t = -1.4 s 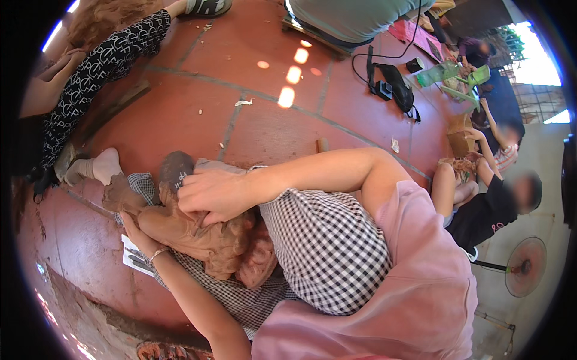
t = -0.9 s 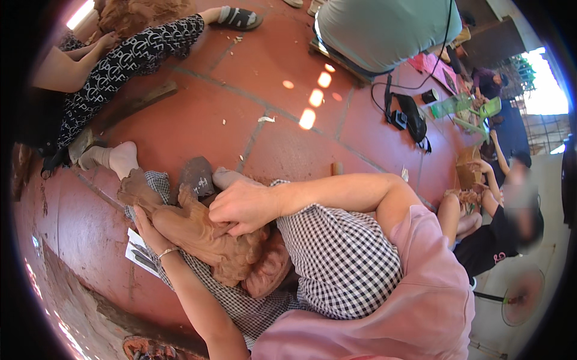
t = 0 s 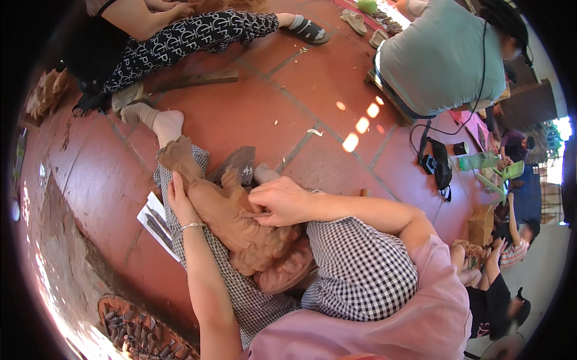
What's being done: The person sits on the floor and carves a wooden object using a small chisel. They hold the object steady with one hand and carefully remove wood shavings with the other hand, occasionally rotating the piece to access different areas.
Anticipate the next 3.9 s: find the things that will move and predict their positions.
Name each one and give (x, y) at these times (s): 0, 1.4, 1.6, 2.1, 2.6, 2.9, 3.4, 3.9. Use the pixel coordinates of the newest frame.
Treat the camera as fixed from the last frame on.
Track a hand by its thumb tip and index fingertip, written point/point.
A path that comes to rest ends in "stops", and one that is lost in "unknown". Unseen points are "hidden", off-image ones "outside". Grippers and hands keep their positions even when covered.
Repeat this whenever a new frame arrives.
small carving chisel: (259, 214) (283, 209) (274, 210) (285, 210) (271, 213) (278, 214) (293, 175) (280, 195)
right hand: (260, 221)/(268, 209) (275, 218)/(284, 208) (272, 213)/(280, 205) (279, 216)/(287, 204) (268, 216)/(276, 209) (271, 220)/(277, 210) (282, 184)/(286, 183) (273, 204)/(275, 200)

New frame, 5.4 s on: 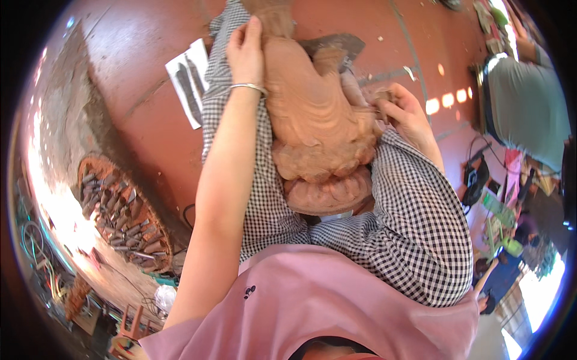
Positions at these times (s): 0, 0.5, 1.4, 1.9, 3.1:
small carving chisel: (383, 101) (430, 95) (350, 58) (357, 54) (359, 69)
thin metal blade: hidden hidden hidden (200, 79) (183, 332)
left hand: (255, 19)/(259, 23) (197, 76)/(195, 79) (219, 87)/(214, 85) (211, 85)/(209, 84) (177, 326)/(178, 325)
right hand: (383, 103)/(382, 98) (428, 95)/(424, 85) (358, 58)/(340, 54) (363, 56)/(351, 53) (368, 52)/(357, 52)

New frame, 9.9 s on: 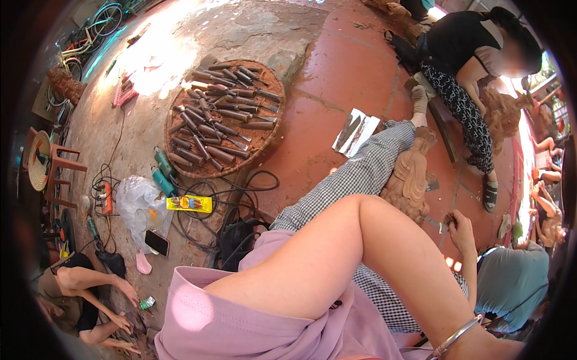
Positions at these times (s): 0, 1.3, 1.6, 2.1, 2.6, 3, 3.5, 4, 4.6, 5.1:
small carving chisel: (448, 219) (438, 223) (436, 225) (441, 240) (433, 227) (430, 224) (426, 201) (420, 208) stops
right hand: (452, 222)/(450, 216) (439, 226)/(438, 221) (438, 228)/(437, 223) (443, 243)/(441, 238) (436, 234)/(433, 225) (432, 229)/(428, 221) (419, 202)/(424, 203) (413, 205)/(417, 210) stops

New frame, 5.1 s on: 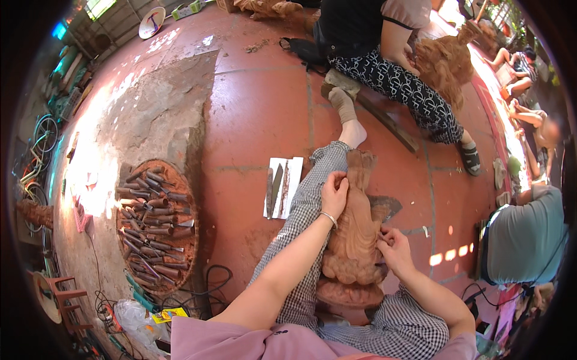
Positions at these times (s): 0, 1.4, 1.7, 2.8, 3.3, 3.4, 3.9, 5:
carved wooden statue: (354, 234) (349, 237) (345, 236) (337, 233) (333, 231) stops
small carving chisel: (384, 238) (376, 241) (375, 235) (376, 235) (369, 230) (369, 230) (366, 227) (363, 230)
left hand: (346, 179)/(345, 175) (337, 177)/(339, 173) (335, 176)/(337, 173) (327, 169)/(330, 167) stops
right hand: (378, 242)/(383, 243) (373, 242)/(379, 240) (373, 240)/(377, 237) (367, 239)/(369, 240) (359, 235)/(365, 235) (360, 234)/(366, 234) (353, 229)/(361, 230) (354, 236)/(363, 233)

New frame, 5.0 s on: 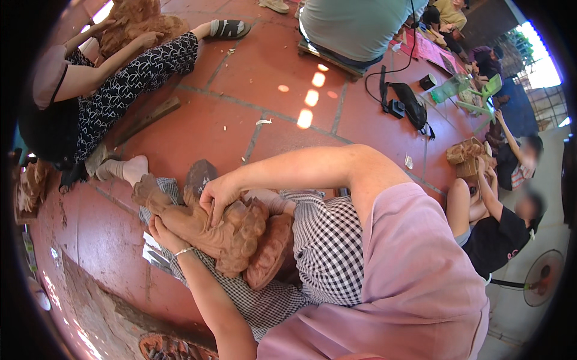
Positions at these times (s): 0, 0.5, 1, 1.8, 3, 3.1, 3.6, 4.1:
carved wooden statue: (213, 232) (216, 232) (219, 230) (221, 227) stops
small carving chisel: (211, 214) (214, 211) (216, 219) (222, 205) (225, 217) (226, 210) (228, 204) (226, 202)
right hand: (214, 226)/(215, 214) (218, 223)/(219, 212) (220, 230)/(220, 222) (226, 217)/(225, 209) (228, 223)/(229, 216) (226, 217)/(227, 210) (222, 212)/(229, 204) (225, 210)/(229, 203)

